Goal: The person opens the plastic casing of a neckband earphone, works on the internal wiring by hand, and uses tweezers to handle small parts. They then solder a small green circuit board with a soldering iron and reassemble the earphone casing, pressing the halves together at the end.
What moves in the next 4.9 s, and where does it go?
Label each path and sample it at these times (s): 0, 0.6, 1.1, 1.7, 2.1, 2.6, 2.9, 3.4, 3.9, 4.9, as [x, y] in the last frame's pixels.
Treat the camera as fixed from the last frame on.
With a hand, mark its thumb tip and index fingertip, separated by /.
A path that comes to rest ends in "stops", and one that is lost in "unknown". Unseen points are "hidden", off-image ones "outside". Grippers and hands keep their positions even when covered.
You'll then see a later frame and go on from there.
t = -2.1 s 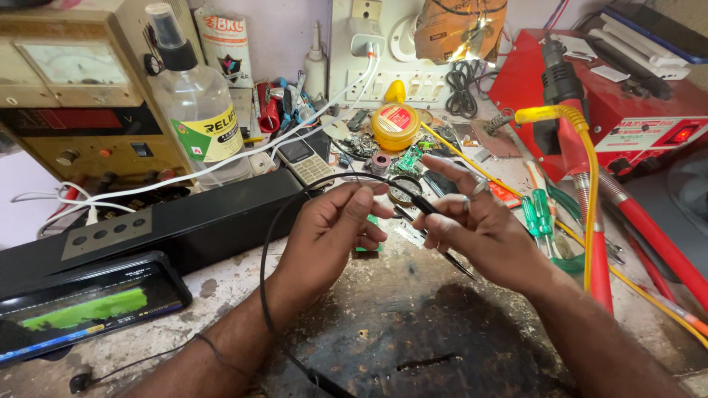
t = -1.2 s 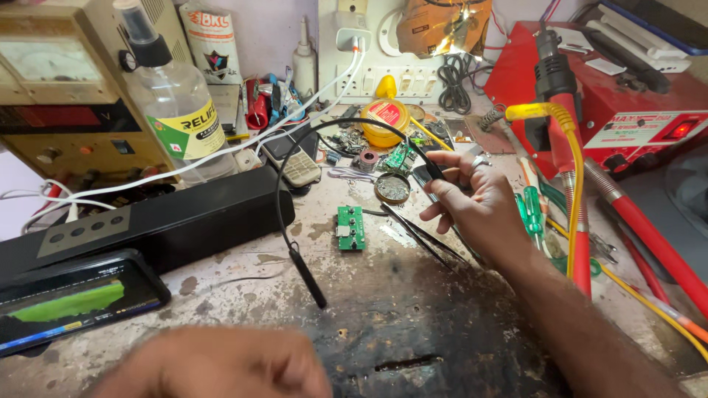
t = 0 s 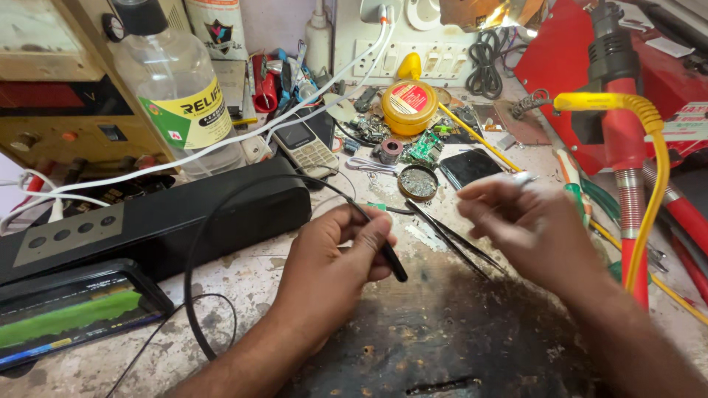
black neckband earphone: [234, 193] [232, 198] [230, 198] [216, 191] [213, 197] [216, 199] [216, 201] [220, 208] [226, 216] [228, 218]
small metal blade: [425, 237] [425, 236] [430, 243] [437, 253] [442, 259] [436, 254] [434, 259] hidden hidden [444, 257]
left hand: [384, 224]/[391, 226] [375, 218]/[387, 230] [381, 220]/[391, 214] [362, 206]/[371, 204] [371, 205]/[383, 213] [371, 208]/[384, 210] [369, 210]/[382, 212] [372, 215]/[385, 215] [377, 222]/[387, 219] [390, 226]/[384, 215]
right hand: [466, 216]/[461, 208] [426, 247]/[399, 220] [427, 303]/[418, 275] [461, 296]/[449, 284] [451, 259]/[439, 249] [447, 269]/[449, 252] [444, 271]/[448, 260] [438, 269]/[451, 260] [439, 270]/[451, 259] [450, 268]/[456, 256]

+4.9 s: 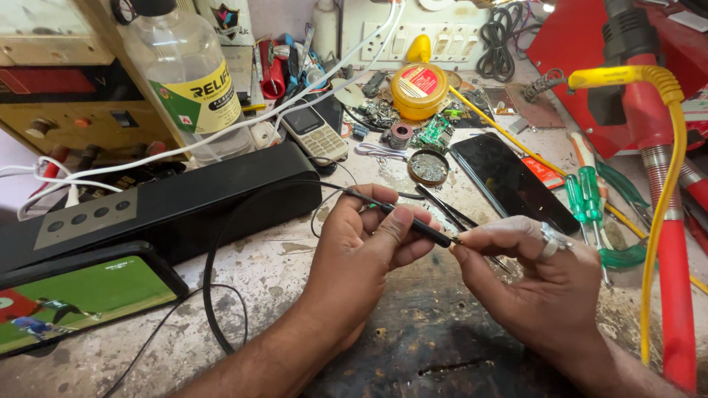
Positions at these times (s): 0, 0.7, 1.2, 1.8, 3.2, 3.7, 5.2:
left hand: [402, 210]/[395, 200] [405, 212]/[396, 202] [405, 213]/[397, 203] [411, 214]/[401, 204] [416, 217]/[403, 202] [403, 207]/[398, 199] [412, 219]/[398, 201]
right hand: [462, 252]/[469, 240] [461, 259]/[467, 251] [462, 257]/[470, 252] [469, 255]/[483, 251] [465, 255]/[472, 249] [473, 256]/[487, 246] [454, 257]/[460, 249]

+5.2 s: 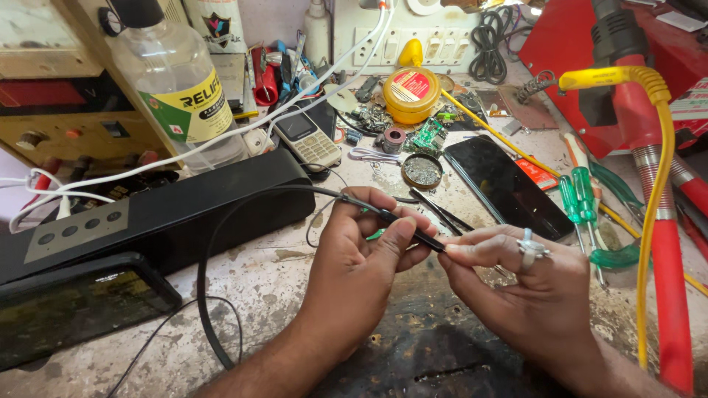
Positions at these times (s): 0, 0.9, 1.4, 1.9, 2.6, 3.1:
left hand: [406, 223]/[392, 206] [401, 221]/[390, 206] [408, 230]/[398, 215] [410, 229]/[400, 215] [406, 223]/[395, 214] [384, 210]/[409, 221]
right hand: [449, 261]/[455, 253] [441, 268]/[439, 257] [442, 274]/[444, 263] [444, 272]/[444, 262] [437, 259]/[439, 244] [433, 257]/[436, 242]

